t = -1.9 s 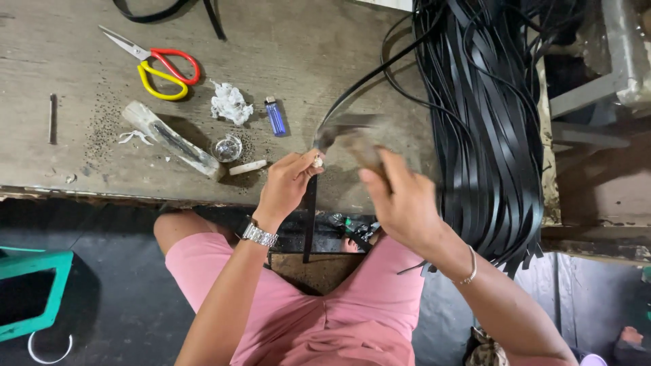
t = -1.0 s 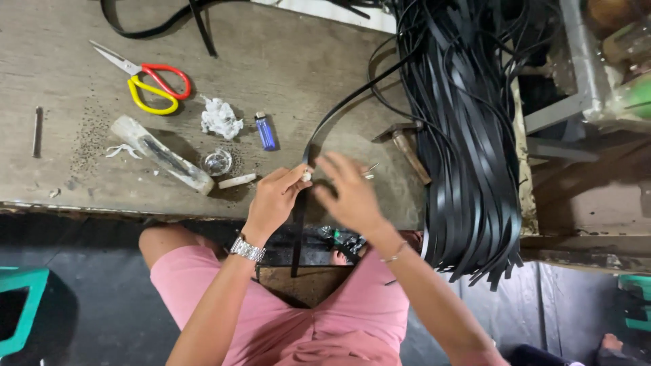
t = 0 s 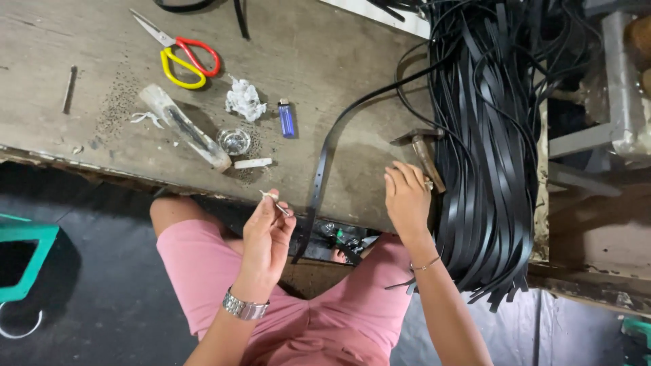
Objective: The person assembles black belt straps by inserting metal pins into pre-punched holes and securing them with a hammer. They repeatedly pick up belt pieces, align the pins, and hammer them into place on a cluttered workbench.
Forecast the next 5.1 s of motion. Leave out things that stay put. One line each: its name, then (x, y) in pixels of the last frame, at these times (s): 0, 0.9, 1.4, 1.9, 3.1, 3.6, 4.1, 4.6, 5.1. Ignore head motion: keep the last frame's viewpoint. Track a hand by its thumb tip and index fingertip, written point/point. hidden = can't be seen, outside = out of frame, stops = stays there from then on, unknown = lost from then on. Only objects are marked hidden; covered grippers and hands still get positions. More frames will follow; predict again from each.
metal punch with white wrapping: (275, 201) (290, 215) (280, 207) (281, 207) (281, 209) (274, 211) (282, 211) (269, 218) (266, 200)
thin metal pin: hidden hidden (321, 228) (316, 229) (315, 229) (317, 231) (322, 231) (360, 216) hidden
left hand: (266, 200)/(276, 191) (289, 213)/(293, 207) (275, 205)/(283, 197) (277, 206)/(284, 199) (282, 210)/(287, 202) (277, 215)/(277, 203) (286, 214)/(286, 202) (276, 218)/(274, 209) (278, 205)/(278, 199)
right hand: (385, 174)/(387, 170) (397, 187)/(393, 179) (339, 235)/(321, 233) (329, 234)/(324, 228) (327, 233)/(326, 227) (331, 235)/(329, 227) (335, 237)/(332, 229) (366, 229)/(363, 224) (323, 201)/(320, 192)

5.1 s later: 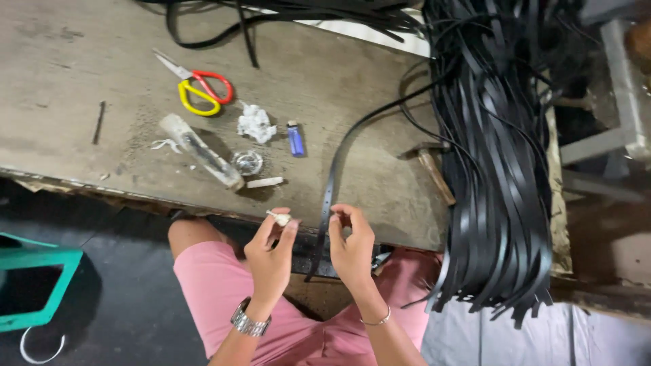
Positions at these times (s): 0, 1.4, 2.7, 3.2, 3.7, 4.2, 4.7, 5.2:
metal punch with white wrapping: (282, 219) (291, 166) (288, 172) stops
black belt strap with punched holes: (364, 120) (364, 120) (402, 184) (387, 153) (373, 164) outside hidden hidden
left hand: (293, 223)/(293, 217) (312, 180)/(315, 166) (385, 256)/(416, 247) (361, 227)/(361, 216) (309, 91)/(316, 97) outside (310, 125)/(316, 106) (382, 216)/(394, 213)
right hand: (336, 217)/(333, 210) (375, 183)/(376, 179) (412, 275)/(402, 270) unknown

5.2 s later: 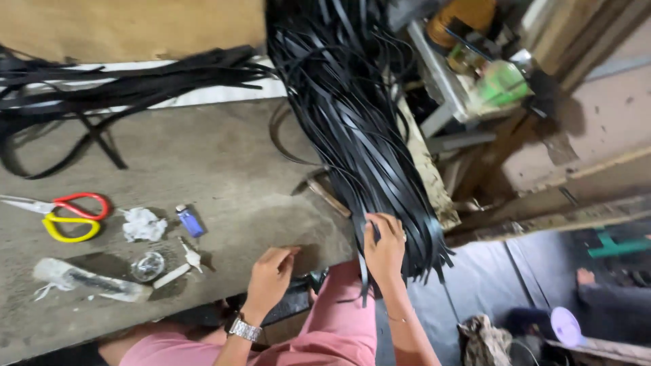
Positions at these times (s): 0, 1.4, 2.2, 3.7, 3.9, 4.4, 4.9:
black belt strap: hidden (249, 179) (220, 149) (192, 145) (182, 153) (167, 167) (170, 159)
left hand: (290, 258)/(299, 251) (263, 315)/(275, 312) (261, 268)/(277, 278) (254, 282)/(253, 296) (255, 281)/(254, 297) (242, 286)/(243, 309) (200, 275)/(195, 255)
right hand: (370, 225)/(367, 217) (235, 212)/(253, 222) (254, 255)/(250, 239) (241, 250)/(242, 210) (241, 250)/(242, 210) (245, 259)/(241, 211) (243, 262)/(240, 215)

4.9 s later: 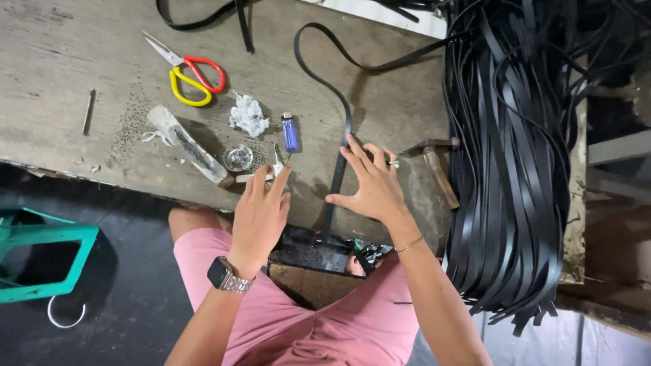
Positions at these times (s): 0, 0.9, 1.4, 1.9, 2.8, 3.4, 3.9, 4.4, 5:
metal punch with white wrapping: (278, 167) (300, 178) (309, 170) (318, 162) (322, 166) (322, 167) (326, 162) (317, 160) (323, 170)
left hand: (281, 191)/(286, 169) (285, 169)/(293, 173) (313, 174)/(314, 166) (320, 159)/(322, 154) (321, 164)/(320, 158) (325, 163)/(324, 155) (324, 163)/(319, 155) (311, 161)/(318, 151) (333, 172)/(320, 159)
right hand: (324, 200)/(342, 150) (320, 211)/(338, 151) (321, 210)/(337, 156) (324, 212)/(337, 157) (323, 209)/(341, 157) (328, 205)/(343, 158) (327, 211)/(341, 154) (322, 217)/(336, 164) (323, 219)/(337, 165)

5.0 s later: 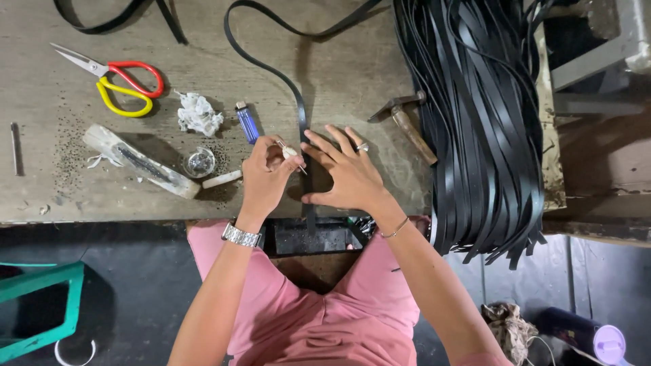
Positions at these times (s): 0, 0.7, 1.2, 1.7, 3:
metal punch with white wrapping: (291, 155) (275, 148) (288, 146) (298, 150) (301, 154)
left hand: (300, 156)/(284, 145) (286, 142)/(279, 142) (291, 140)/(292, 136) (294, 144)/(298, 137) (298, 151)/(299, 145)

